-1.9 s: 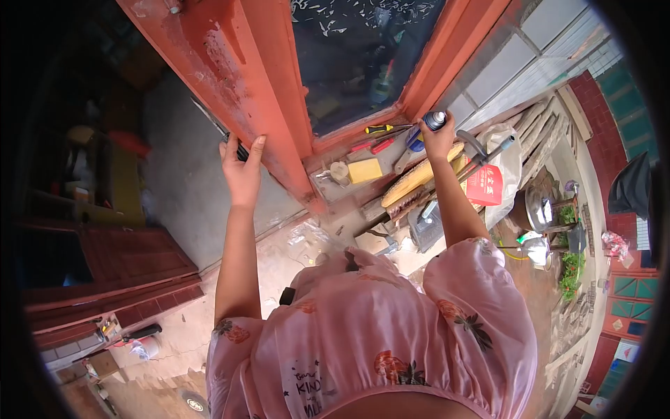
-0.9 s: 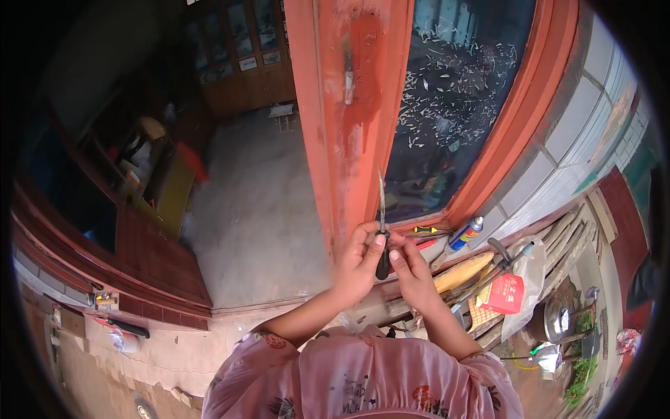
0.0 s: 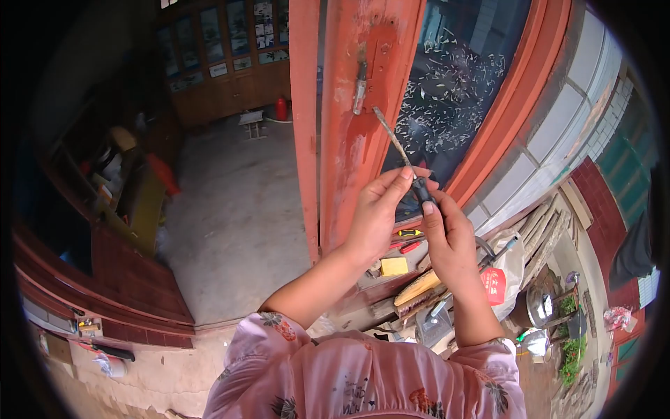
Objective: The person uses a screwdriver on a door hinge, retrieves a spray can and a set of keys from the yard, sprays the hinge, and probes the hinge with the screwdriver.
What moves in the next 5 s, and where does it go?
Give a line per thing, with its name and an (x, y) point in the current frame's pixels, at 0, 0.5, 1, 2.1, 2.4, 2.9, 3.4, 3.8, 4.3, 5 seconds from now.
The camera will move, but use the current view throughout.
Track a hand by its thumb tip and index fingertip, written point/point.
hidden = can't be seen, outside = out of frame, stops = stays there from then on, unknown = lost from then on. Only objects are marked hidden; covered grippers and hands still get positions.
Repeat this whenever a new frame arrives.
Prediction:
long black-handled screwdriver: (409, 168) (417, 160) (418, 165) (417, 159) (415, 151) (408, 161) (411, 174) (418, 181) (417, 187) (417, 175)
left hand: (406, 169)/(426, 174) (408, 161)/(428, 166) (407, 158)/(430, 164) (345, 167)/(323, 141) (344, 167)/(323, 140) (341, 168)/(323, 142) (340, 167)/(325, 145) (335, 161)/(323, 145) (358, 118)/(326, 96) (356, 119)/(329, 95)
right hand: (425, 207)/(428, 191) (425, 197)/(433, 192) (429, 204)/(440, 184) (417, 181)/(430, 203) (417, 171)/(422, 193) (425, 173)/(402, 201) (425, 185)/(402, 203) (428, 200)/(410, 202) (431, 207)/(414, 203) (427, 196)/(419, 183)

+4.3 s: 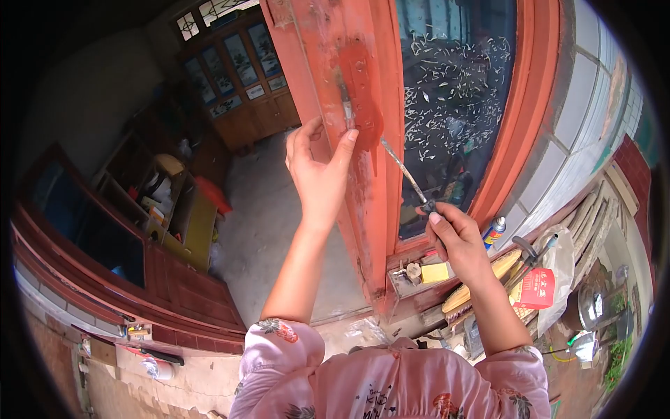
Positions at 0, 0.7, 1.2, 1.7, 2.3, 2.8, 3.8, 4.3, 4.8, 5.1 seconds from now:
long black-handled screwdriver: (421, 195) (415, 183) (411, 176) (413, 170) (410, 179) (409, 184) (395, 162) (405, 171) (419, 162) (431, 177)
left hand: (351, 136)/(321, 121) (350, 138)/(324, 119) (338, 151)/(314, 133) (332, 172)/(317, 155) (333, 171)/(319, 154) (341, 166)/(329, 152) stops
right hand: (434, 213)/(421, 211) (425, 203)/(420, 191) (422, 199)/(415, 187) (428, 195)/(420, 183) (418, 198)/(411, 188) (415, 205)/(412, 196) (405, 184)/(422, 196) (406, 188)/(418, 203) (429, 192)/(445, 179) (440, 203)/(450, 190)

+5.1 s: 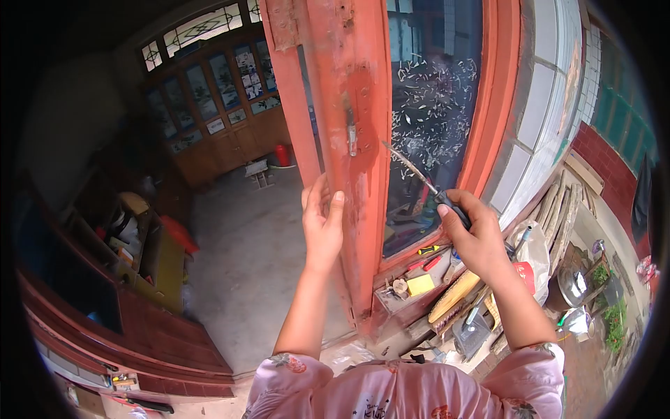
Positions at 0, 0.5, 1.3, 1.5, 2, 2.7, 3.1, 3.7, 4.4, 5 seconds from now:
long black-handled screwdriver: (431, 189) (419, 178) (409, 149) (411, 155) (396, 151) (404, 166) (426, 161) (429, 132) (426, 132) (422, 115)
right hand: (443, 210)/(447, 198) (437, 206)/(436, 177) (432, 168)/(453, 165) (427, 174)/(452, 181) (407, 160)/(433, 185) (415, 186)/(438, 195) (436, 184)/(442, 184) (448, 157)/(451, 136) (446, 156)/(447, 133) (446, 132)/(445, 110)

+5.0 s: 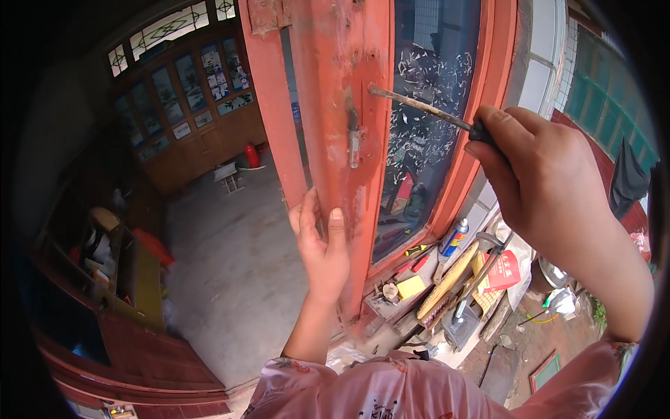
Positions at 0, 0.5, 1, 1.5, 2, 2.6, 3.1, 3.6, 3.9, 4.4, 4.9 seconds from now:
left hand: (337, 211)/(316, 189) (335, 212)/(315, 189) (336, 211)/(315, 190) (335, 211)/(316, 189) (338, 211)/(319, 189) (336, 211)/(318, 189) (335, 210)/(318, 189) (336, 210)/(317, 190) (336, 211)/(316, 190) (335, 211)/(316, 190) (389, 189)/(392, 173)
right hand: (491, 149)/(490, 121) (489, 128)/(497, 166) (469, 154)/(495, 160) (474, 158)/(500, 150) (483, 147)/(496, 179) (481, 147)/(492, 166) (472, 132)/(497, 135) (474, 126)/(499, 135) (476, 126)/(500, 141) (478, 138)/(504, 137) (481, 147)/(510, 146)

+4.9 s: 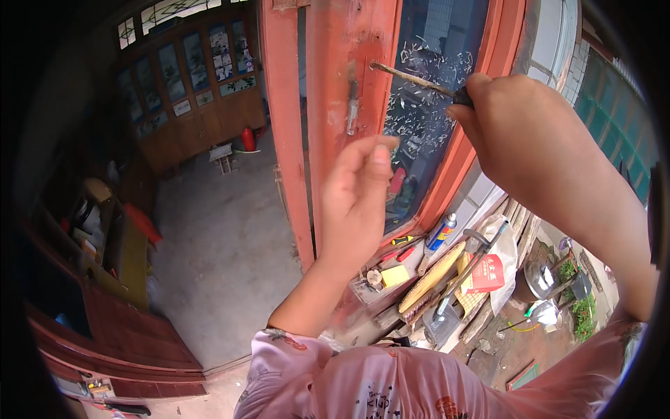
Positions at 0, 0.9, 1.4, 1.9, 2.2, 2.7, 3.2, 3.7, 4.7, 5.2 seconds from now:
long black-handled screwdriver: (446, 92) (449, 90) (451, 94) (448, 96) (451, 89) (450, 90) (455, 95) (450, 90) (444, 103) (443, 111)
left hand: (381, 145)/(385, 136) (349, 156)/(307, 130) (337, 161)/(309, 135) (336, 159)/(309, 135) (335, 160)/(310, 138) (336, 159)/(310, 135) (333, 160)/(312, 138) (338, 156)/(313, 135) (339, 161)/(311, 136) (339, 162)/(311, 137)
right hand: (464, 112)/(492, 115) (470, 80)/(475, 130) (466, 113)/(494, 121) (458, 98)/(481, 139) (462, 97)/(484, 125) (459, 88)/(475, 139) (478, 91)/(467, 131) (457, 92)/(474, 134) (453, 96)/(453, 152) (452, 106)/(451, 159)

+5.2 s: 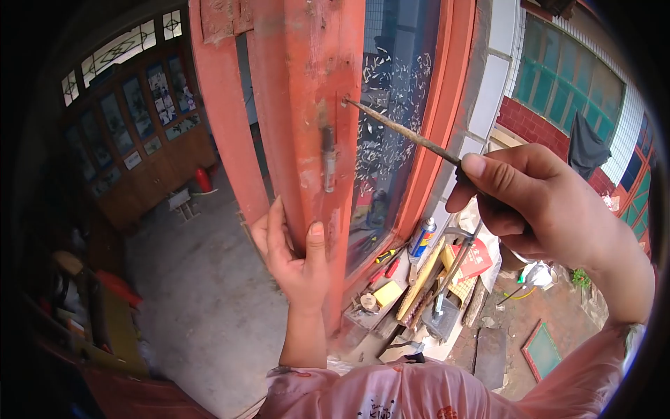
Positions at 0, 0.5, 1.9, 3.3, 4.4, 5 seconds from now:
long black-handled screwdriver: (452, 159) (460, 145) (450, 281) (392, 256) hidden hidden
yellow and black screwdriver: (389, 252) (389, 252) (389, 252) (389, 252) (406, 251) (396, 276)
left hand: (320, 224)/(279, 198) (319, 225)/(279, 197) (327, 236)/(289, 210) (387, 267)/(384, 262) (408, 259)/(405, 259) (399, 282)/(392, 279)
right hand: (467, 156)/(464, 214) (468, 141)/(488, 194) (452, 280)/(446, 292) (433, 324)/(428, 325) (430, 317)/(424, 319) (419, 324)/(412, 324)

